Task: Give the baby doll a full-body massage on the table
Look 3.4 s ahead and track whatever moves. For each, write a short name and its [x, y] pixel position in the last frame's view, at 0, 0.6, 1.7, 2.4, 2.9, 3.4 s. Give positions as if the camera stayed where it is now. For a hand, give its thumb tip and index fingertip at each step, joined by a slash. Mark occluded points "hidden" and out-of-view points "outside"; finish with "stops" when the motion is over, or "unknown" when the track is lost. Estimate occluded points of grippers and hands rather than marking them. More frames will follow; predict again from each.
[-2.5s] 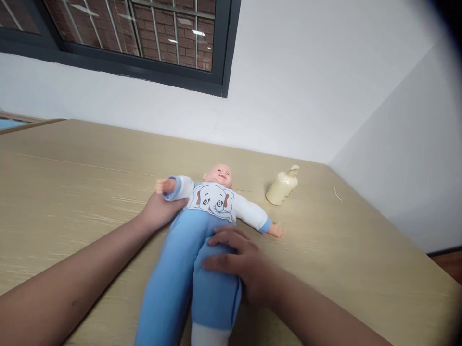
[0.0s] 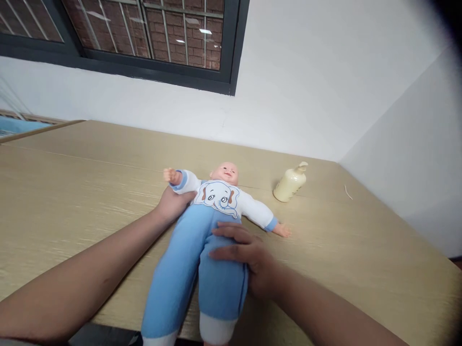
left hand: [200, 194]/[197, 186] [210, 204]/[211, 195] [203, 195]/[200, 189] [208, 200]/[209, 192] unknown
right hand: [225, 272]/[210, 258] [229, 235]/[224, 219] [226, 277]/[219, 247] [231, 239]/[226, 218] [223, 300]/[198, 290] [223, 278]/[210, 264]

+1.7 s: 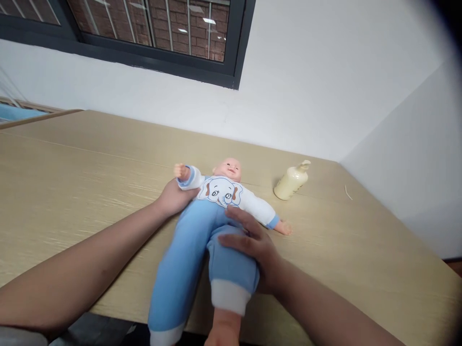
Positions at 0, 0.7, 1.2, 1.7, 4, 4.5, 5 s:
left hand: [204, 191]/[201, 184] [210, 195]/[210, 188] unknown
right hand: [227, 273]/[220, 243] [231, 235]/[228, 214] [223, 294]/[198, 284] [223, 273]/[211, 259] [233, 239]/[225, 223] [236, 283]/[202, 272] [232, 243]/[227, 231]

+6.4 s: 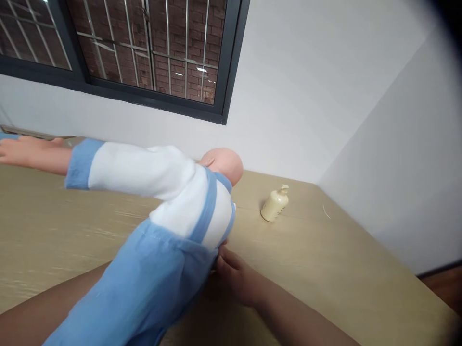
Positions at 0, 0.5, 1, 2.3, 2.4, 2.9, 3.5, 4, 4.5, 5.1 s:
baby doll in blue overalls: [180, 245] [198, 234] [207, 234] [215, 238] [215, 239] [216, 236] [217, 242] [217, 242] [219, 250] [219, 253]
right hand: [217, 256]/[202, 252] [221, 247]/[226, 225] [229, 241]/[229, 225] [225, 256]/[219, 244] [224, 257]/[217, 246] [228, 248]/[224, 233] [226, 245]/[223, 244] [226, 244]/[225, 231] [225, 243]/[227, 242] [229, 238]/[226, 239]

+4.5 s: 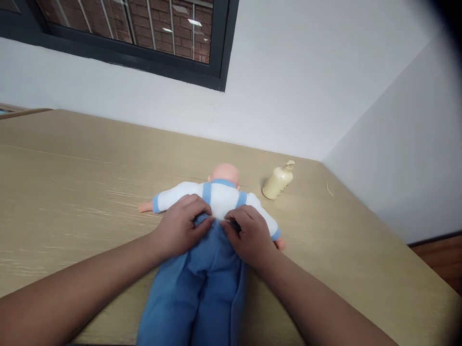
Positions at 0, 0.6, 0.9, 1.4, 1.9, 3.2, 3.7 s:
left hand: [212, 216]/[211, 216] [214, 218]/[216, 209] [213, 218]/[215, 201] [218, 219]/[216, 209] [217, 219]/[217, 198] [202, 209]/[191, 212] [207, 212]/[205, 214]
right hand: [224, 222]/[226, 220] [228, 216]/[225, 217] [228, 217]/[227, 203] [226, 215]/[226, 211] [225, 215]/[226, 200] [243, 213]/[244, 204] [232, 221]/[242, 194]

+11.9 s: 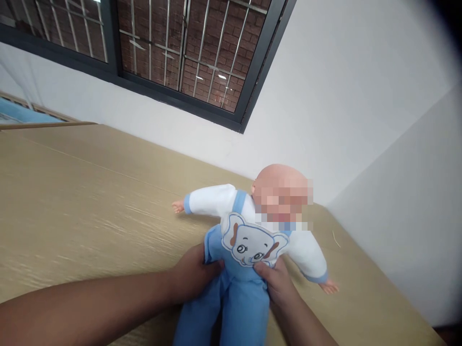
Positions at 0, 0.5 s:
baby doll in blue overalls: [245, 264] [234, 254]
left hand: [227, 260]/[232, 244] [226, 251]/[218, 226]
right hand: [254, 262]/[250, 242] [248, 251]/[240, 238]

